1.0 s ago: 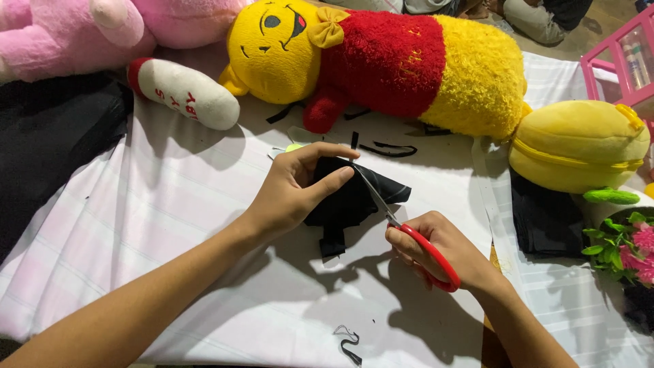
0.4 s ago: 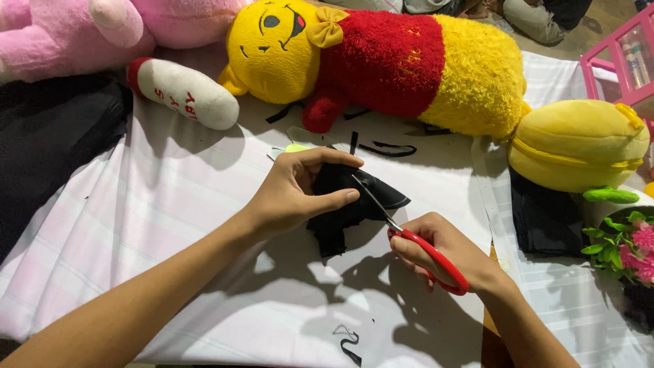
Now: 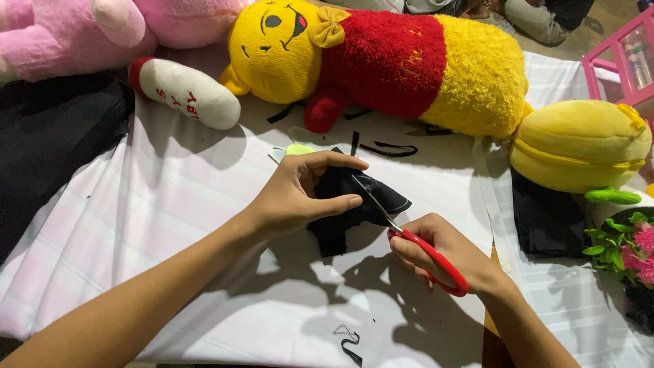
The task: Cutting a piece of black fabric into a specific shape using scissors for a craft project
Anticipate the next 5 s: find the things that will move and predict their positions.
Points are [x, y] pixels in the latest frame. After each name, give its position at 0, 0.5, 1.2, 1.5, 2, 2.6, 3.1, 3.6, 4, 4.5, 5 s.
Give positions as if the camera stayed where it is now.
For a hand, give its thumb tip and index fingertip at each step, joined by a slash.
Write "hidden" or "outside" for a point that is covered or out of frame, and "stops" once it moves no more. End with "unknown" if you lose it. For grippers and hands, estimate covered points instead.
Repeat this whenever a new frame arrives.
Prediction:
red-handled scissors: [403, 233] [402, 234] [402, 234] [401, 234] [399, 233] [402, 228] [402, 231] [401, 232] [401, 233] [399, 233] [415, 197]
left hand: [359, 202]/[365, 164] [359, 203]/[366, 164] [362, 209]/[370, 169] [362, 209]/[371, 169] [362, 209]/[372, 166] [353, 183]/[358, 158] [359, 202]/[365, 169] [361, 209]/[371, 177] [362, 210]/[373, 177] [361, 210]/[372, 175] [348, 179]/[351, 132]
right hand: [385, 243]/[410, 274] [384, 245]/[411, 273] [382, 245]/[407, 274] [381, 245]/[409, 274] [380, 241]/[411, 274] [387, 237]/[415, 270] [387, 241]/[416, 275] [384, 242]/[414, 276] [382, 242]/[414, 277] [381, 244]/[417, 277] [398, 210]/[390, 220]

